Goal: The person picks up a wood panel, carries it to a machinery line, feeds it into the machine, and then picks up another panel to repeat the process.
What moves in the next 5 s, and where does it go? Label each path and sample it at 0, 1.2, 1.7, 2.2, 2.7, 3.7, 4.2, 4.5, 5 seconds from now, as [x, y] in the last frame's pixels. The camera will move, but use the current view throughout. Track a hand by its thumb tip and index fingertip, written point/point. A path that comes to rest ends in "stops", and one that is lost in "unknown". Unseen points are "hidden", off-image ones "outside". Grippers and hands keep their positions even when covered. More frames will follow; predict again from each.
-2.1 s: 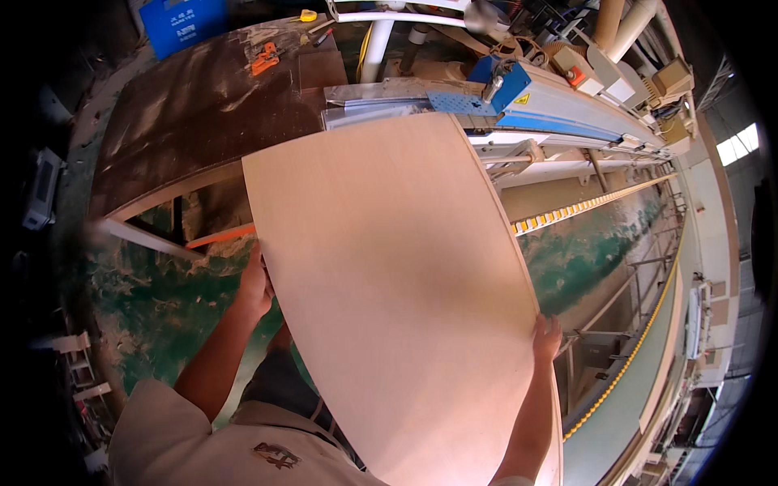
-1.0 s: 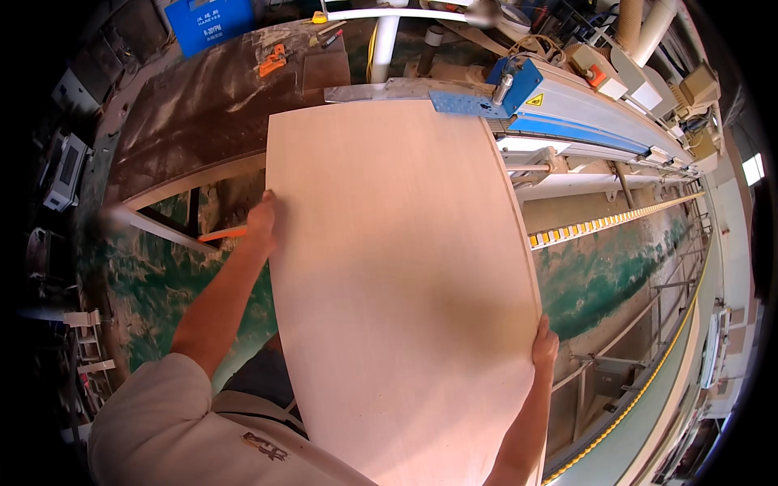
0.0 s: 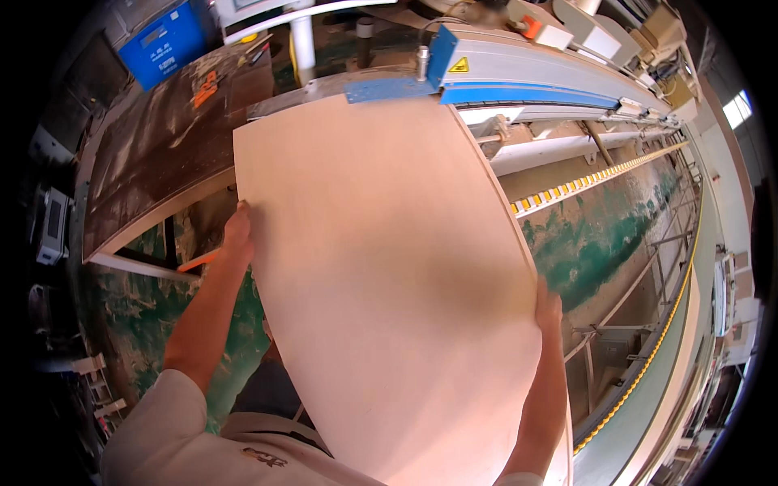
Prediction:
long light wood panel: [399, 292] [688, 194] stops
long light wood panel: [692, 304] [692, 304] [692, 304] [692, 304] [692, 304] [692, 304] outside outside outside
left hand: [244, 202]/[258, 207] [370, 142]/[376, 151] [348, 416]/[355, 404] [253, 431]/[258, 427] [199, 444]/[201, 438] outside outside outside outside
right hand: [540, 278]/[538, 296] outside outside outside outside outside outside outside outside

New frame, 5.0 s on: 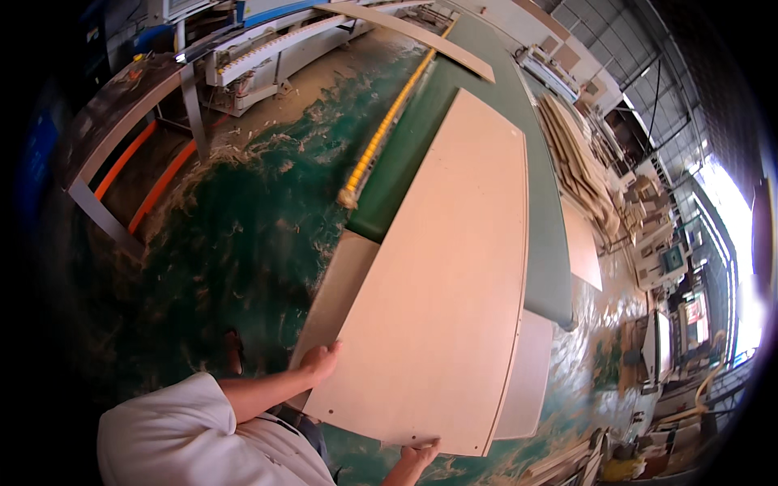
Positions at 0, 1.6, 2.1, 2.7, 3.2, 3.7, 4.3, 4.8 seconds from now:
long light wood panel: [452, 261] [206, 49] [235, 38] [244, 45] [231, 52] [226, 54] [235, 43] [235, 42]
left hand: [342, 339]/[330, 357] [159, 104]/[167, 100] [167, 102]/[173, 100] [170, 94]/[176, 97] [181, 97]/[189, 103] [180, 97]/[186, 104] [169, 93]/[178, 96] [172, 88]/[180, 90]
right hand: [444, 436]/[437, 424] [295, 124]/[294, 124] [313, 73]/[311, 79] [296, 48]/[305, 58] [303, 50]/[312, 46] [292, 56]/[299, 54] [289, 48]/[298, 57] [289, 45]/[298, 55]

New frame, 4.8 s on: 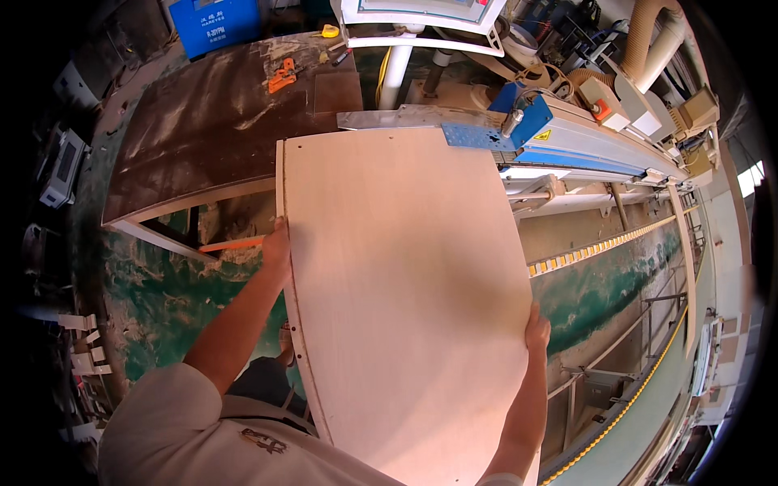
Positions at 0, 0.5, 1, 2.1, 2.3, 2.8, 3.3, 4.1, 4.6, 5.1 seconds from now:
long light wood panel: [411, 322] [447, 316] [499, 309] [573, 319] [573, 319] hidden hidden hidden hidden hidden
left hand: [282, 218]/[297, 231] [293, 216]/[311, 223] [343, 203]/[357, 212] [364, 227]/[367, 245] [250, 275]/[254, 287] [171, 344]/[174, 348] [106, 278]/[110, 280] [118, 152]/[120, 152] [157, 88]/[160, 86] [219, 46]/[219, 48]
right hand: [534, 301]/[528, 318] [542, 298]/[535, 315] [566, 282]/[561, 297] [456, 405]/[461, 400] [384, 351]/[385, 345] [212, 251]/[218, 254] [228, 177]/[236, 183] [160, 109]/[164, 103] [207, 48]/[213, 46] [244, 68]/[249, 69]

